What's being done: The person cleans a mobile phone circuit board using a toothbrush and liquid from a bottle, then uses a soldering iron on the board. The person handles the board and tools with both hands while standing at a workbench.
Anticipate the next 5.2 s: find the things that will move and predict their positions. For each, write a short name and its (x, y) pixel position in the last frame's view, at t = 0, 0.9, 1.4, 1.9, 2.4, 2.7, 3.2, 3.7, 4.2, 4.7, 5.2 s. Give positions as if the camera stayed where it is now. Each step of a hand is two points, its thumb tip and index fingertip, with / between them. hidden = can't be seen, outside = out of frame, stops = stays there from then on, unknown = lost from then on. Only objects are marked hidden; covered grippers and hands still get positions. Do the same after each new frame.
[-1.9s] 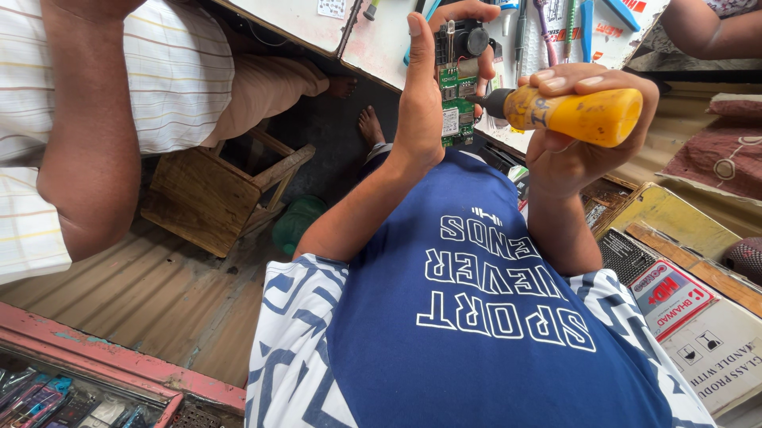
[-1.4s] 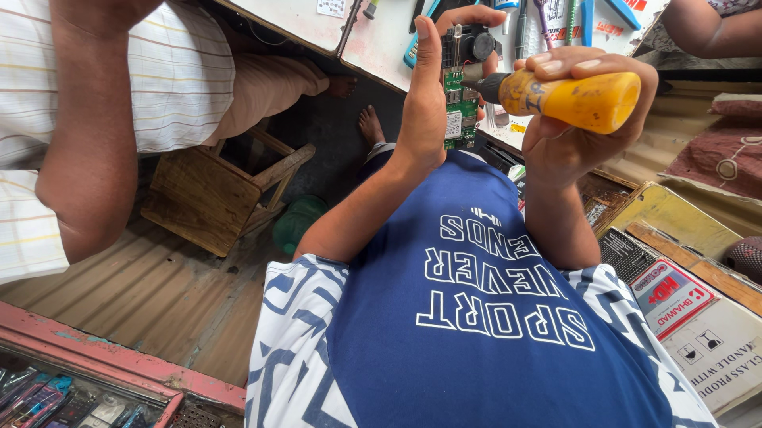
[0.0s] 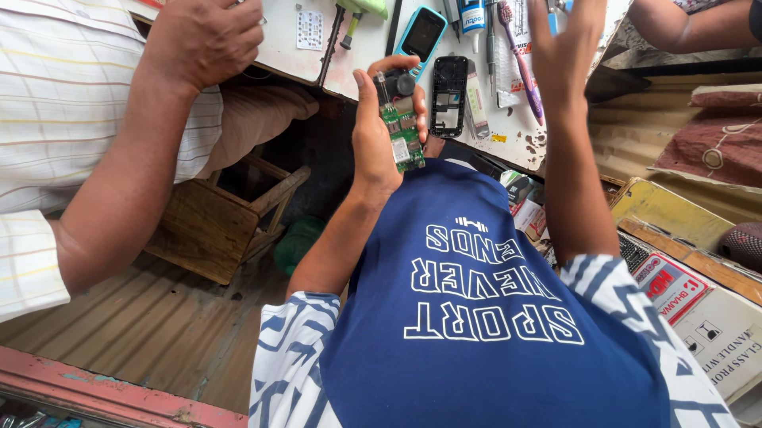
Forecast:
green phone circuit board: (400, 120) (411, 114) (421, 120) (414, 115) (411, 112) (414, 111) (416, 114) (407, 108) (419, 115) stops
pink and purple toothbrush: (522, 64) (478, 141) (484, 140) (481, 146) (495, 142) (482, 148) (489, 145) (509, 143) (496, 135) (474, 157) (500, 131)
left hand: (353, 71)/(413, 61) (373, 63)/(431, 63) (387, 64)/(442, 64) (378, 61)/(430, 58) (372, 58)/(428, 53) (375, 55)/(431, 53) (375, 58)/(434, 54) (363, 54)/(421, 56) (381, 62)/(440, 62) (386, 64)/(442, 63) (385, 63)/(442, 68)
right hand: (543, 4)/outside (502, 140)/(489, 139) (515, 127)/(491, 130) (507, 135)/(488, 137) (507, 135)/(494, 138) (503, 138)/(492, 139) (501, 140)/(494, 138) (520, 138)/(517, 136) (519, 126)/(496, 127) (507, 139)/(486, 140) (511, 130)/(504, 127)

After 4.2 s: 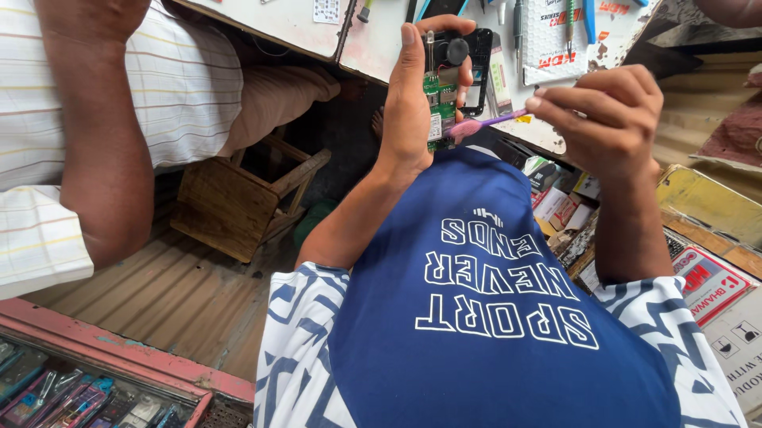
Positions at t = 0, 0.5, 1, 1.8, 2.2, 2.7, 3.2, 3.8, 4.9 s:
green phone circuit board: (441, 92) (442, 91) (444, 92) (452, 94) (452, 95) (451, 92) (437, 100) (430, 110) (425, 106)
pink and purple toothbrush: (523, 113) (497, 136) (528, 108) (514, 97) (518, 85) (506, 109) (485, 179) (554, 340) hidden
left hand: (402, 31)/(466, 32) (407, 34)/(469, 35) (405, 33)/(468, 40) (390, 49)/(481, 44) (397, 38)/(484, 41) (396, 43)/(480, 38) (380, 44)/(463, 40) (370, 57)/(455, 46) (372, 54)/(449, 48)
right hand: (549, 106)/(523, 107) (534, 121)/(511, 120) (540, 111)/(533, 107) (533, 98)/(526, 93) (531, 92)/(527, 88) (522, 111)/(520, 104) (502, 184)/(509, 157) (565, 291)/(547, 339) (423, 359)/(378, 357)

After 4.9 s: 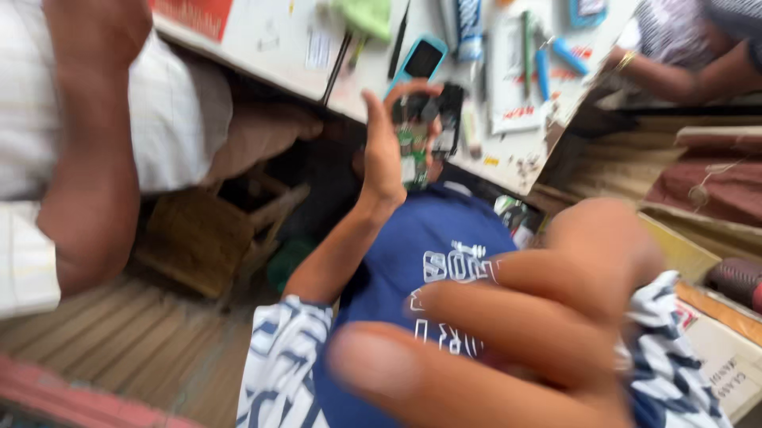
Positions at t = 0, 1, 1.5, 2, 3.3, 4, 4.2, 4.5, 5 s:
green phone circuit board: (412, 143) (411, 144) (420, 146) (408, 148) (395, 138) (401, 143) (401, 141) (397, 133) (393, 134)
pink and purple toothbrush: hidden (591, 294) (594, 279) hidden (455, 153) (463, 147) (465, 149) (454, 169) (505, 160)
left hand: (365, 95)/(433, 93) (361, 94)/(435, 92) (372, 98)/(444, 95) (355, 101)/(430, 95) (336, 100)/(404, 84) (350, 100)/(417, 89) (346, 98)/(412, 82) (344, 94)/(410, 79) (344, 86)/(405, 76)
right hand: (427, 372)/(386, 371) outside/(503, 419) (549, 425)/(509, 385) (645, 373)/(626, 384) (473, 168)/(461, 157) (479, 162)/(467, 150) (479, 164)/(468, 150) (474, 173)/(464, 161) (516, 160)/(515, 150)

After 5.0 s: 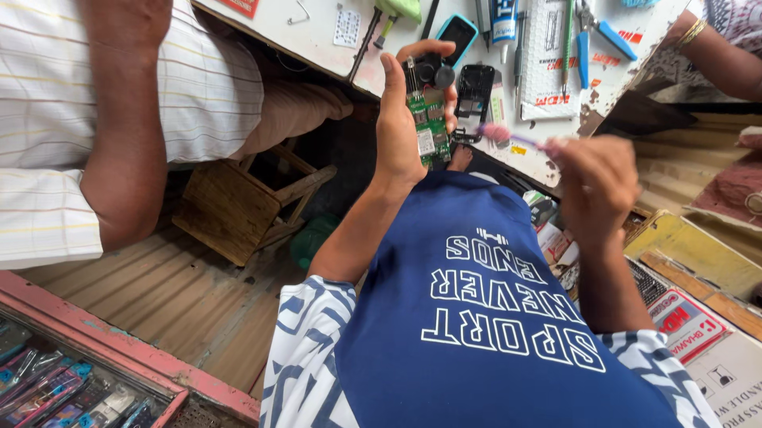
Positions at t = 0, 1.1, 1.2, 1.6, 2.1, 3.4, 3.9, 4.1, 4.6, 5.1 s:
green phone circuit board: (429, 112) (449, 115) (447, 111) (442, 106) (446, 107) (427, 109) (413, 105) (415, 105) (408, 85) (441, 74)
yellow squeeze bottle with black nozzle: hidden hidden hidden hidden hidden hidden hidden hidden (556, 77) (582, 141)
pink and purple toothbrush: (545, 149) (530, 134) (502, 145) (535, 146) (533, 137) (611, 84) (572, 35) (563, 52) stops
left hand: (382, 58)/(447, 50) (411, 57)/(473, 62) (410, 58)/(474, 55) (401, 52)/(465, 47) (406, 50)/(470, 52) (381, 54)/(441, 45) (363, 52)/(424, 44) (359, 55)/(420, 40) (353, 35)/(416, 17) (393, 19)/(459, 3)
right hand: (557, 149)/(558, 138) (540, 138)/(526, 137) (537, 139)/(525, 136) (555, 149)/(545, 143) (551, 138)/(539, 131) (612, 104)/(614, 89) (562, 64)/(577, 36) unknown

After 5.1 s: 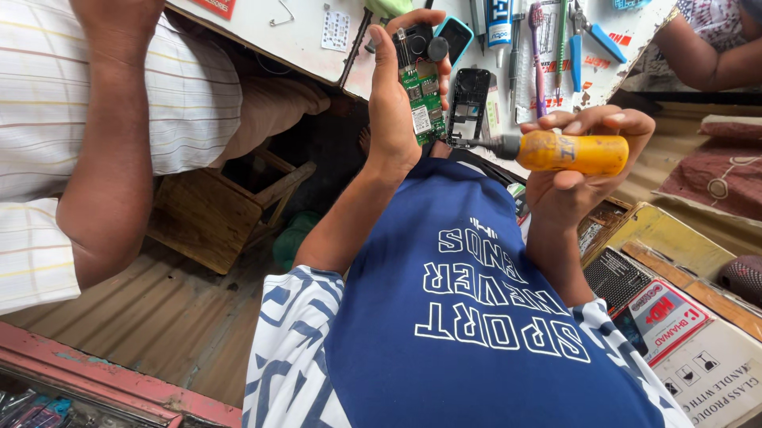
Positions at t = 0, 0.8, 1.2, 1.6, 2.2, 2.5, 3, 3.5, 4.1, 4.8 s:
green phone circuit board: (421, 87) (431, 90) (431, 91) (431, 92) (440, 94) (454, 92) (445, 93) (451, 100) (459, 108) (452, 113)
yellow squeeze bottle with black nozzle: (563, 152) (544, 146) (545, 152) (544, 162) (552, 157) (568, 154) (548, 158) (554, 137) (551, 127) (542, 137)
left hand: (371, 34)/(435, 18) (382, 33)/(450, 21) (383, 30)/(450, 22) (385, 29)/(450, 21) (397, 34)/(468, 27) (410, 21)/(481, 21) (402, 29)/(470, 23) (407, 36)/(478, 32) (415, 54)/(489, 49) (409, 57)/(478, 54)
right hand: (569, 189)/(613, 127) (540, 175)/(607, 116) (538, 181)/(607, 129) (535, 189)/(611, 139) (543, 187)/(621, 134) (558, 179)/(640, 126) (539, 183)/(616, 134) (545, 173)/(626, 114) (529, 152)/(624, 103) (527, 165)/(609, 113)

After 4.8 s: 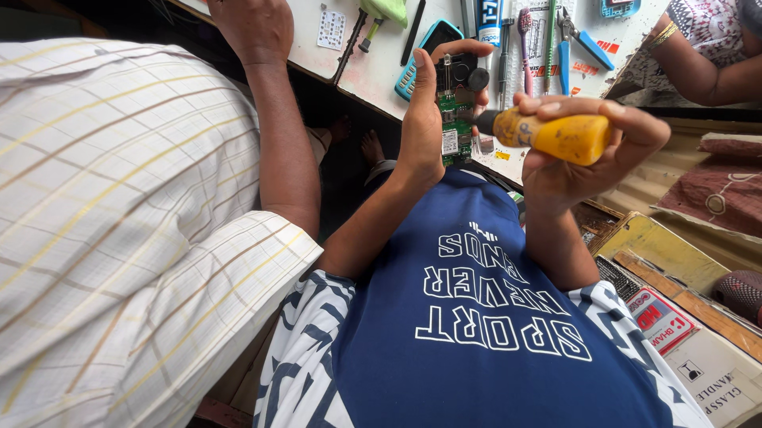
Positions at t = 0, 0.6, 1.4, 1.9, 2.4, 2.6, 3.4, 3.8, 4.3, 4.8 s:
green phone circuit board: (456, 111) (445, 113) (421, 126) (417, 115) (426, 117) (429, 120) (431, 125) (432, 122) (431, 121) (428, 112)
yellow squeeze bottle with black nozzle: (545, 133) (567, 111) hidden hidden hidden hidden hidden hidden hidden hidden
pink and purple toothbrush: (526, 56) (526, 56) (526, 56) (520, 34) (467, 90) (453, 100) (455, 119) (459, 109) (472, 115) (492, 119)
left hand: (415, 55)/(482, 53) (403, 59)/(467, 55) (383, 78)/(438, 73) (372, 68)/(435, 62) (361, 75)/(452, 68) (370, 74)/(455, 69) (379, 73)/(459, 77) (381, 71)/(459, 77) (380, 68)/(461, 75) (406, 57)/(454, 65)
right hand: (530, 160)/(610, 110) (570, 137)/(641, 87) unknown

